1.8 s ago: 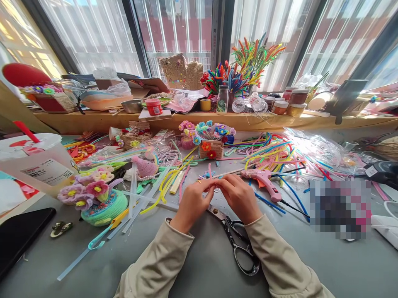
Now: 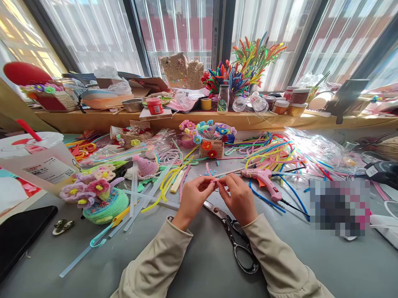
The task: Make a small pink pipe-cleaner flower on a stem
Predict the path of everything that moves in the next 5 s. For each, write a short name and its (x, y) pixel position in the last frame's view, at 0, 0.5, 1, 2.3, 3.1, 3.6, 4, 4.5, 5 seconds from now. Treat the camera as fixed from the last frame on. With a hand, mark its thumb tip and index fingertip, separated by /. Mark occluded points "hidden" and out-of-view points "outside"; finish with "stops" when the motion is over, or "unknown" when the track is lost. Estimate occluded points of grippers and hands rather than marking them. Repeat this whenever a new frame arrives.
small pink pipe-cleaner flower: (215, 181) (220, 186) (219, 188) (209, 177) (214, 183) (218, 180) (211, 175) (204, 174) (203, 177)
left hand: (216, 184)/(218, 181) (221, 188)/(226, 183) (211, 176)/(228, 190) (215, 183)/(214, 173) (222, 189)/(222, 197) (223, 189)/(226, 188) (216, 182)/(220, 180) (210, 177)/(211, 175) (208, 177)/(207, 181)
right hand: (220, 184)/(218, 185) (227, 173)/(218, 181) (225, 178)/(223, 181) (216, 187)/(213, 189) (218, 186)/(214, 184) (222, 181)/(219, 182) (224, 178)/(221, 177) (214, 189)/(213, 190) (214, 194)/(212, 197)

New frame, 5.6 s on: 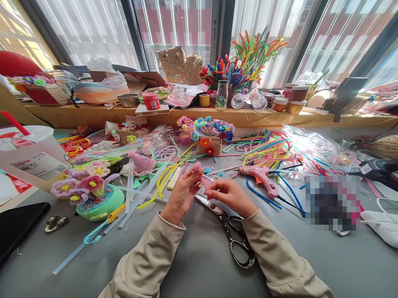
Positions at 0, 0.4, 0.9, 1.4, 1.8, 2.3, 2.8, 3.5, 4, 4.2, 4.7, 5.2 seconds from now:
small pink pipe-cleaner flower: (198, 169) (198, 169) (197, 168) (199, 170) (205, 167) (224, 156) (220, 155) (224, 152) (230, 156) (228, 156) (217, 155) (219, 160)
blue pipe-cleaner flower with yellow center: (195, 136) (195, 136) (195, 136) (195, 136) (195, 136) (195, 136) (195, 129) (189, 121) (184, 115) (180, 112) (210, 159) (210, 159)
left hand: (201, 171)/(200, 167) (201, 172)/(200, 169) (200, 171)/(202, 168) (201, 172)/(203, 169) (211, 176)/(213, 176) (202, 140)/(190, 133) (198, 133)/(191, 129) unknown
right hand: (207, 194)/(207, 195) (207, 194)/(208, 199) (209, 190)/(209, 195) (208, 190)/(210, 195) (210, 186)/(209, 188) (221, 173)/(217, 177) (221, 173)/(215, 177) (225, 169)/(217, 174) (221, 174)/(216, 176) (220, 174)/(218, 178) (219, 175)/(215, 176) (213, 179)/(210, 181)

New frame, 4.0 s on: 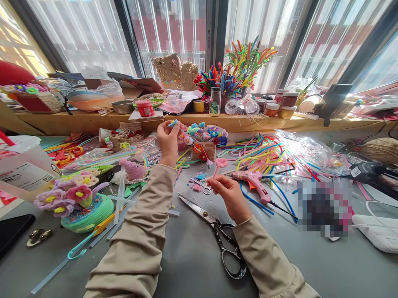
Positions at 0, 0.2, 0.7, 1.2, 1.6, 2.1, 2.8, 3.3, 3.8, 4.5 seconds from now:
small pink pipe-cleaner flower: (221, 163) (219, 163) (208, 162) (210, 167) (211, 167) (207, 165) (209, 159) (220, 158) (218, 161) (218, 176)
blue pipe-cleaner flower with yellow center: (175, 123) (169, 121) (200, 167) (199, 167) (201, 167) (197, 168) (213, 163) (212, 161) (209, 161) (207, 172)
left hand: (180, 122)/(172, 122) (178, 124)/(169, 121) (205, 174)/(199, 159) (202, 173)/(198, 159) (207, 177)/(203, 163) (206, 178)/(201, 166) (198, 171)/(197, 165) (194, 173)/(192, 173) (198, 183)/(199, 183) (209, 183)/(209, 184)
right hand: (211, 181)/(207, 183) (211, 182)/(209, 185) (210, 183)/(206, 183) (205, 187)/(201, 188) (205, 187)/(202, 191) (208, 185)/(206, 197) (211, 182)/(208, 185) (215, 179)/(209, 180) (212, 182)/(207, 182) (207, 185)/(204, 185)

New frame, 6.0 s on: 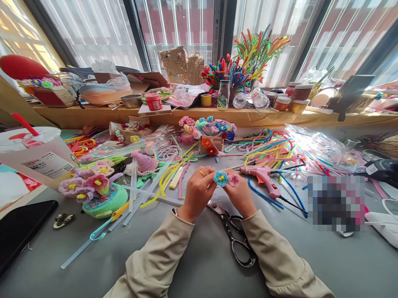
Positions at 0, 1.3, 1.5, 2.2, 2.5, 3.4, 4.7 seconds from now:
small pink pipe-cleaner flower: (233, 178) (224, 174) (225, 176) (214, 155) (216, 155) (228, 148) (212, 166)
blue pipe-cleaner flower with yellow center: (221, 178) (210, 173) (211, 174) (202, 162) (203, 162) (201, 117) (201, 127)
left hand: (218, 179)/(224, 178) (217, 177)/(217, 177) (218, 177)/(218, 178) (215, 171)/(217, 167) (214, 170)/(219, 166) (205, 123)/(202, 127) (216, 168)/(217, 171)
right hand: (219, 179)/(216, 178) (217, 178)/(214, 178) (218, 178)/(216, 178) (217, 178)/(216, 181) (218, 177)/(216, 180) (227, 169)/(224, 172) (221, 176)/(220, 170)

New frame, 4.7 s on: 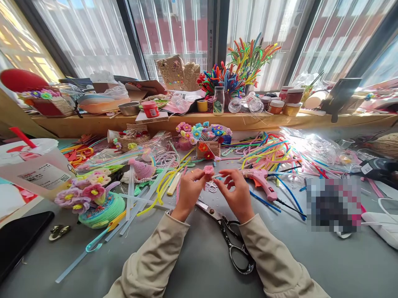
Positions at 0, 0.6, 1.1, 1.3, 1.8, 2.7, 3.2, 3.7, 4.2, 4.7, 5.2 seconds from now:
small pink pipe-cleaner flower: (209, 171) (214, 181) (214, 181) (215, 181) (214, 180) (151, 169) (153, 177) (144, 175) (198, 176) (193, 176) (192, 169)
short yellow pipe cleaner: (162, 182) (162, 182) (162, 182) (162, 182) (162, 182) (162, 182) (163, 184) (163, 175) (211, 191) (218, 174) (208, 171)
left hand: (212, 174)/(214, 177) (217, 184)/(218, 198) (220, 187)/(221, 199) (220, 187)/(220, 198) (218, 186)/(218, 199) (157, 174)/(162, 174) (161, 188)/(156, 190) (162, 183)/(153, 187) (214, 194)/(201, 193) (210, 194)/(196, 192) (209, 184)/(202, 181)
right hand: (217, 181)/(217, 176) (219, 182)/(215, 181) (220, 181)/(217, 182) (220, 182)/(217, 182) (219, 181)/(217, 182) (222, 178)/(216, 177) (219, 179)/(215, 178) (219, 179)/(215, 178) (213, 184)/(212, 187) (219, 178)/(217, 177) (211, 188)/(209, 190)

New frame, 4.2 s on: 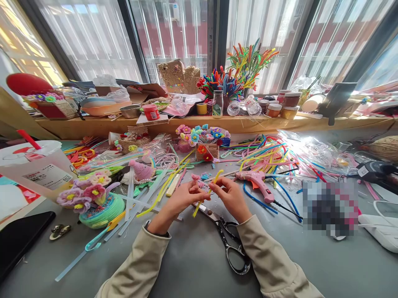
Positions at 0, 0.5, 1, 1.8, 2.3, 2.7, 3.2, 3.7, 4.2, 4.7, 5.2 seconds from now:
small pink pipe-cleaner flower: (195, 178) (191, 178) (190, 170) (193, 176) (193, 177) (178, 169) (171, 168) (186, 172) (185, 171) (184, 171) (187, 173)
short yellow pipe cleaner: (207, 192) (215, 175) (205, 172) (188, 216) (189, 210) (197, 195) (193, 175) stops
left hand: (210, 195)/(198, 195) (207, 195)/(193, 193) (206, 185)/(200, 183) (205, 192)/(191, 190) (204, 191)/(191, 190) (196, 179)/(186, 180) (190, 174)/(180, 179) (204, 185)/(200, 182) (204, 185)/(200, 181) (203, 184)/(198, 180) (206, 187)/(197, 181)
right hand: (210, 185)/(210, 188) (216, 180)/(214, 178) (208, 189)/(206, 191) (210, 187)/(211, 190) (210, 187)/(206, 187) (215, 181)/(214, 171) (211, 185)/(210, 187) (210, 186)/(210, 187) (216, 180)/(212, 183) (212, 184)/(209, 184) (213, 186)/(209, 184)

